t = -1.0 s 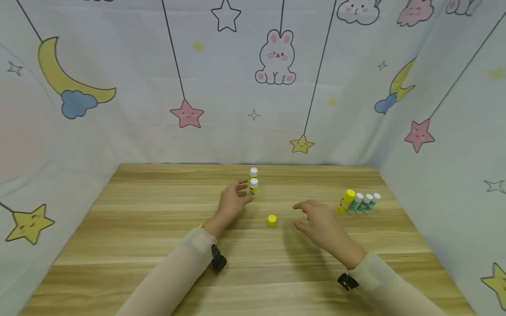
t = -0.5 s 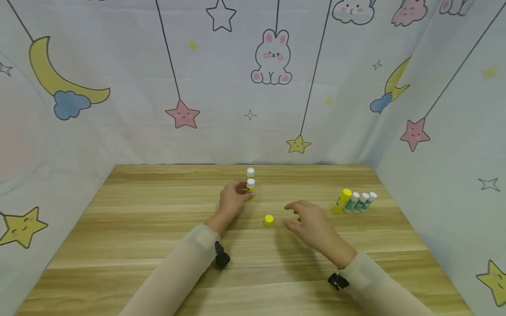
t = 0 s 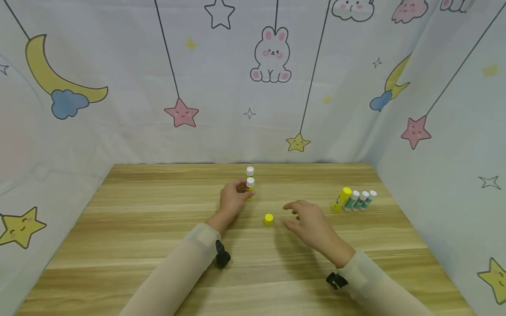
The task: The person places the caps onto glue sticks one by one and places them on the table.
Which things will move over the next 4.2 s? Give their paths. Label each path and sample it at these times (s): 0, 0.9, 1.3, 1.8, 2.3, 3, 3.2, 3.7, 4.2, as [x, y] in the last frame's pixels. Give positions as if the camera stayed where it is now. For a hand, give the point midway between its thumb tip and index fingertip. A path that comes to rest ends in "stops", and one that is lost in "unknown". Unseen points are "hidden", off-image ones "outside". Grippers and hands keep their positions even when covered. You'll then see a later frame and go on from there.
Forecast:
yellow glue stick: [250, 186] [246, 188] [235, 193] [215, 202] [208, 207] [211, 211] [213, 212] [216, 213] [224, 216]
yellow glue stick cap: [269, 219] [269, 219] [267, 219] [266, 219] [266, 219] [267, 218] [265, 217] [256, 214] [252, 216]
left hand: [248, 186] [245, 187] [235, 194] [216, 202] [209, 208] [212, 210] [214, 211] [218, 213] [222, 216]
right hand: [278, 213] [269, 213] [261, 215] [260, 219] [260, 219] [261, 219] [260, 218] [252, 216] [248, 218]

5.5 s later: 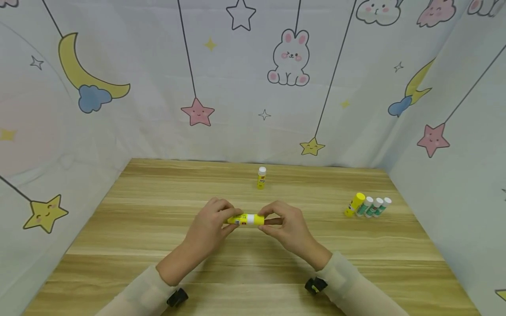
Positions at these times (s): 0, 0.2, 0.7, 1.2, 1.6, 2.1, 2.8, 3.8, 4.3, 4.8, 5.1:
yellow glue stick: [240, 219] [240, 219] [241, 219] [242, 220] [244, 220] [245, 220] [247, 219] [256, 216] [293, 211] [336, 205] [340, 207]
yellow glue stick cap: [259, 219] [258, 220] [257, 220] [257, 219] [258, 219] [259, 219] [260, 218] [274, 213] [308, 207] hidden hidden
left hand: [237, 219] [238, 220] [239, 220] [241, 219] [243, 219] [243, 220] [244, 220] [239, 219] [228, 213] [221, 213] [220, 214]
right hand: [254, 221] [253, 221] [253, 221] [253, 220] [254, 219] [254, 220] [256, 218] [269, 212] [301, 205] [334, 199] [338, 198]

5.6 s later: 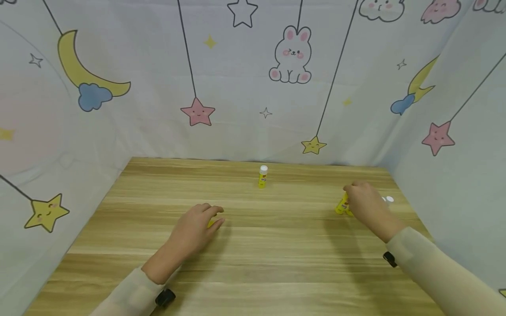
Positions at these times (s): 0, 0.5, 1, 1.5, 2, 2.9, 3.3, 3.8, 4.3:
yellow glue stick: [263, 176] [263, 176] [263, 176] [263, 176] [263, 176] [261, 178] [262, 178] [267, 181] [271, 192]
left hand: [220, 215] [219, 215] [216, 216] [216, 219] [213, 221] [211, 222] [210, 222] [214, 222] [213, 224]
right hand: [340, 194] [340, 194] [310, 193] [278, 188] [264, 175] [256, 176] [257, 176] [261, 179] [264, 191]

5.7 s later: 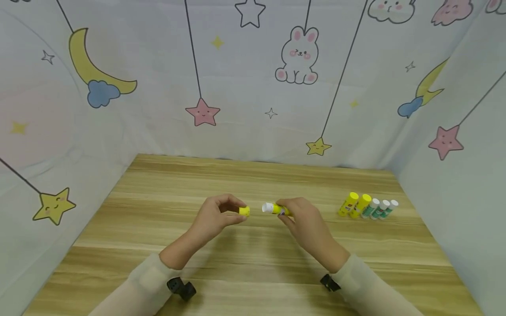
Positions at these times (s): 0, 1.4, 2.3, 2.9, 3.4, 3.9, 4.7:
yellow glue stick: [277, 210] [265, 216] [263, 217] [263, 220] [265, 221] [265, 220] [286, 222]
yellow glue stick cap: [244, 212] [249, 215] [251, 218] [251, 221] [254, 222] [255, 217] [279, 216]
left hand: [242, 212] [246, 214] [247, 217] [248, 221] [250, 222] [251, 217] [250, 215]
right hand: [273, 210] [265, 213] [262, 217] [261, 219] [262, 219] [257, 217] [273, 215]

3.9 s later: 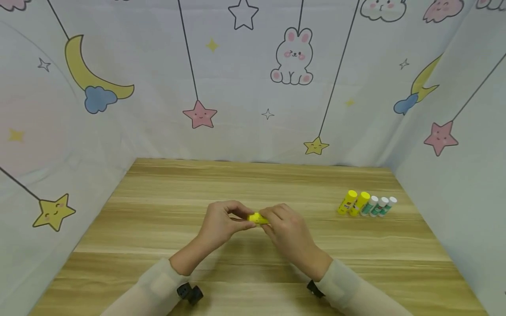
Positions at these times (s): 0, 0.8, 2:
yellow glue stick: [263, 220] [285, 222] [332, 206]
yellow glue stick cap: [254, 218] [277, 216] hidden
left hand: [250, 218] [248, 215] [218, 213]
right hand: [256, 218] [272, 215] [330, 198]

